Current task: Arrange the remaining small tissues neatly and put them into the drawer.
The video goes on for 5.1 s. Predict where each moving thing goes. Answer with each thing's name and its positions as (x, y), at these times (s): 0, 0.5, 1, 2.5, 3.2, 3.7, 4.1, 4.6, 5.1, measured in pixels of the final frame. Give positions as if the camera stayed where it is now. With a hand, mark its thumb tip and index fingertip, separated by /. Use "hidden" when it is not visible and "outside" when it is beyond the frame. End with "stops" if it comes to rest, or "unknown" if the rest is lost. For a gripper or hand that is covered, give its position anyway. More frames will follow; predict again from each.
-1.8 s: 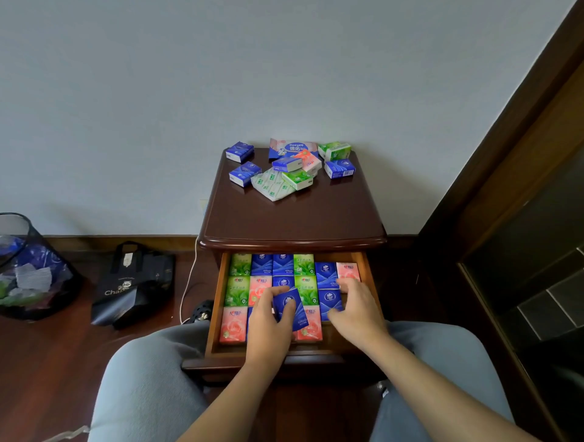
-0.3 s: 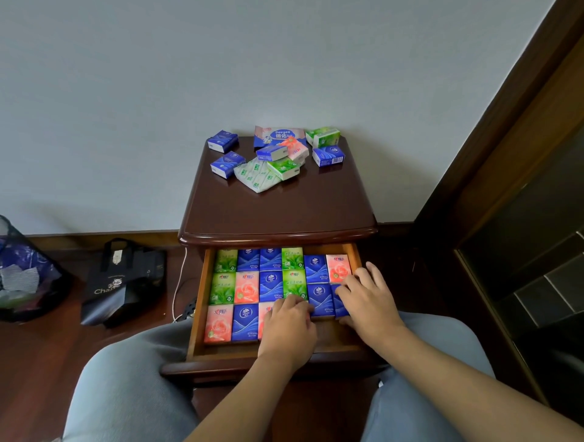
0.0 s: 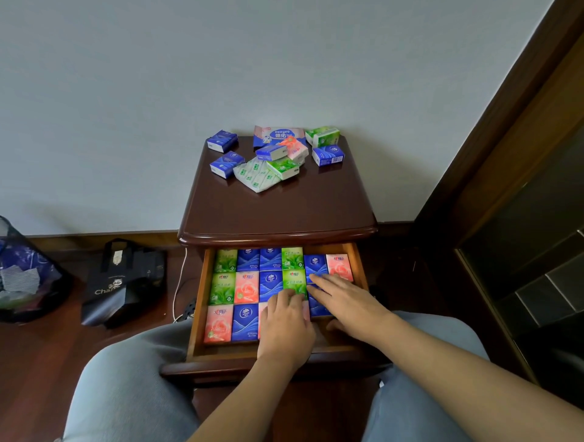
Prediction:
blue tissue pack: (342, 288) (346, 269) (337, 257) stops
blue tissue pack: (318, 302) (316, 282) (314, 258) stops
pink tissue pack: (339, 266) (337, 254) (336, 254) hidden hidden hidden hidden hidden hidden
blue tissue pack: (328, 155) (328, 155) (328, 155) (328, 155) (326, 152) (319, 187) stops
blue tissue pack: (271, 152) (271, 152) (271, 152) (271, 152) (271, 152) (271, 152) (279, 149) (280, 153) (278, 218)
left hand: (306, 309)/(302, 289) (307, 314)/(301, 286) (305, 315)/(303, 285) (298, 220)/(301, 202) (298, 215)/(292, 194) (290, 208)/(283, 192) (287, 150)/(266, 134) (293, 152)/(264, 139) (298, 230)/(276, 195)
right hand: (329, 316)/(308, 281) (330, 290)/(313, 261) (320, 298)/(322, 293) (331, 203)/(333, 195) (314, 161)/(347, 145) (318, 201)/(333, 178) (311, 195)/(330, 178) (310, 196)/(329, 178) (311, 202)/(329, 184)

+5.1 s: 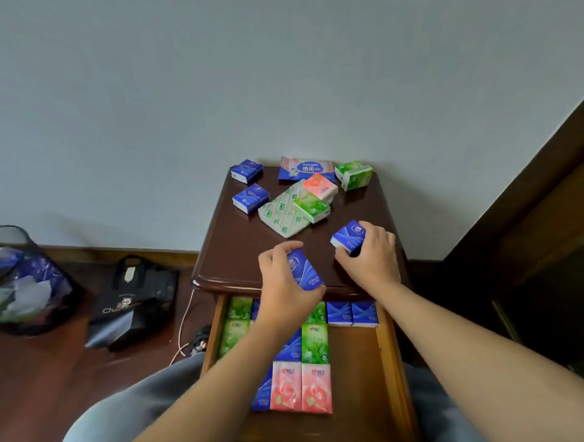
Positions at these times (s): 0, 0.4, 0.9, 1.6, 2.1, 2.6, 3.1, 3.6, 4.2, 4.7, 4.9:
blue tissue pack: (349, 237) (366, 317) (371, 391) (351, 344) (342, 338) (342, 344) stops
blue tissue pack: (303, 270) (286, 353) (290, 386) (285, 380) (286, 378) (291, 385) (369, 360) (367, 352) (369, 349) stops
left hand: (326, 288)/(304, 246) (328, 370)/(290, 325) (290, 369)/(290, 350) (304, 396)/(281, 357) (305, 399)/(281, 354) (288, 367)/(285, 353) (336, 384)/(333, 355) (350, 404)/(342, 371) (344, 405)/(328, 369) (289, 295)/(279, 267) (271, 269)/(249, 246)
right hand: (340, 249)/(360, 229) (338, 333)/(363, 287) (360, 369)/(369, 359) (355, 350)/(356, 347) (343, 351)/(354, 336) (317, 403)/(307, 346) (358, 389)/(367, 344) (365, 370)/(370, 344) (353, 361)/(346, 342) (342, 289)/(345, 272) (320, 261)/(340, 237)

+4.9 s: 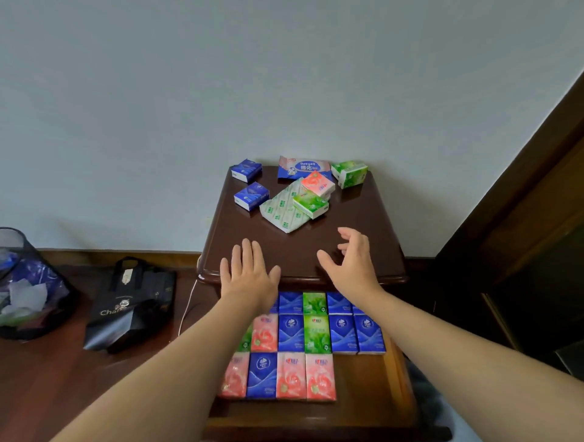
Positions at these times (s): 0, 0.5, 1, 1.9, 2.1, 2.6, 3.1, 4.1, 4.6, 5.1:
green tissue pack: (310, 204) (312, 205) (322, 229) (319, 246) (336, 286) (351, 369) (347, 367) (347, 373) stops
blue tissue pack: (251, 196) (251, 196) (251, 196) (260, 267) (281, 321) (302, 362) (307, 363) (359, 348) (376, 356) (370, 373)
left hand: (274, 262)/(251, 241) (275, 263)/(253, 239) (262, 221)/(238, 197) (268, 282)/(242, 252) (299, 338)/(265, 301) (324, 383)/(307, 342) (317, 372)/(308, 341) (359, 341)/(350, 323) (370, 360)/(366, 356) (332, 397)/(329, 362)
right hand: (321, 254)/(339, 231) (308, 211)/(326, 199) (315, 233)/(329, 220) (311, 249)/(328, 242) (332, 286)/(348, 278) (353, 372)/(365, 357) (348, 365)/(362, 364) (363, 386)/(358, 326) (370, 388)/(374, 336) (369, 390)/(364, 353)

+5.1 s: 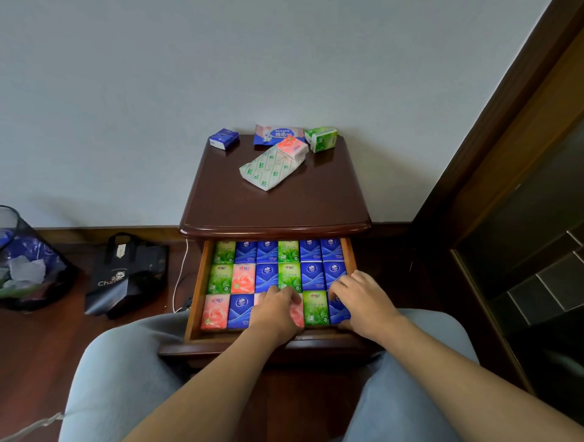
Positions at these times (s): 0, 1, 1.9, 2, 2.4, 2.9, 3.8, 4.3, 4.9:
green tissue pack: (324, 140) (324, 140) (325, 137) (325, 138) (335, 168) (330, 161) (236, 270) (221, 257) (210, 253)
pink tissue pack: (292, 147) (292, 147) (292, 147) (292, 147) (296, 146) (297, 148) (194, 269) (190, 274) (208, 273)
left hand: (300, 325)/(299, 298) (297, 252)/(293, 251) (304, 199)/(301, 200) (305, 199)/(301, 200) (294, 155)/(282, 134) (302, 157)/(287, 126) (176, 267)/(170, 255) (181, 271)/(163, 267) (184, 263)/(184, 250)
right hand: (332, 319)/(329, 290) (310, 243)/(313, 244) (311, 142)/(341, 131) (314, 142)/(338, 133) (321, 175)/(346, 164) (313, 169)/(338, 153) (238, 271)/(241, 264) (224, 252)/(231, 254) (221, 249)/(215, 269)

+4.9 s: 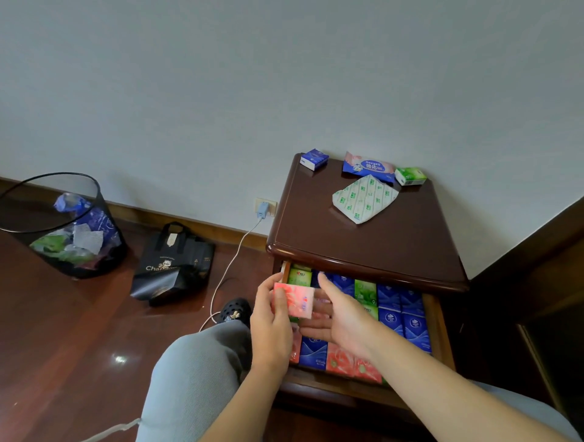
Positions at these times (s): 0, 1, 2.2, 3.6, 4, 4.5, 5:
pink tissue pack: (294, 300) (330, 294) (321, 291) stops
left hand: (280, 287)/(282, 273) (295, 311)/(295, 284) (306, 317)/(305, 280) (305, 322)/(305, 282) (305, 322)/(305, 282) (303, 319)/(305, 282) (332, 236)/(325, 238)
right hand: (313, 279)/(299, 297) (326, 287)/(331, 293) (321, 284)/(332, 284) (327, 296)/(338, 275) (325, 290)/(335, 275) (331, 288)/(343, 281) (387, 235)/(384, 241)

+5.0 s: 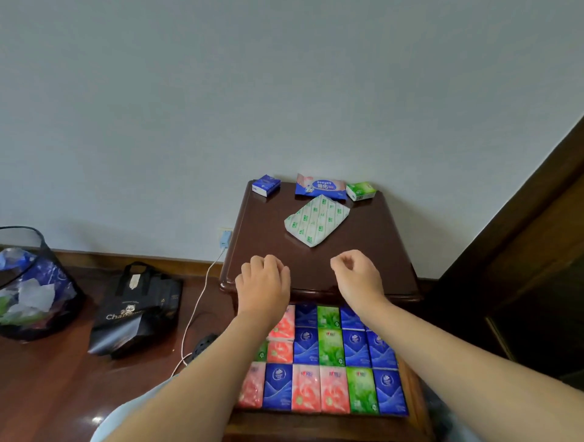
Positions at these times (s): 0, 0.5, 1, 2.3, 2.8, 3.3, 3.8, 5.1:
green tissue pack: (360, 190) (360, 190) (363, 190) (311, 221) (311, 221) (314, 215) (280, 332) hidden
blue tissue pack: (266, 185) (266, 185) (266, 185) (262, 188) (270, 189) (252, 218) (218, 325) (267, 370)
left hand: (282, 266)/(277, 268) (289, 241)/(274, 222) (286, 242)/(272, 225) (266, 209)/(259, 202) (278, 196)/(267, 176) (257, 222)/(253, 206) (223, 313)/(210, 311) (266, 359)/(245, 333)
right hand: (335, 258)/(334, 264) (355, 213)/(373, 201) (356, 197)/(370, 190) (308, 231)/(320, 218) (307, 229)/(318, 216) (310, 226)/(323, 211) (277, 358)/(280, 328) (258, 399)/(269, 339)

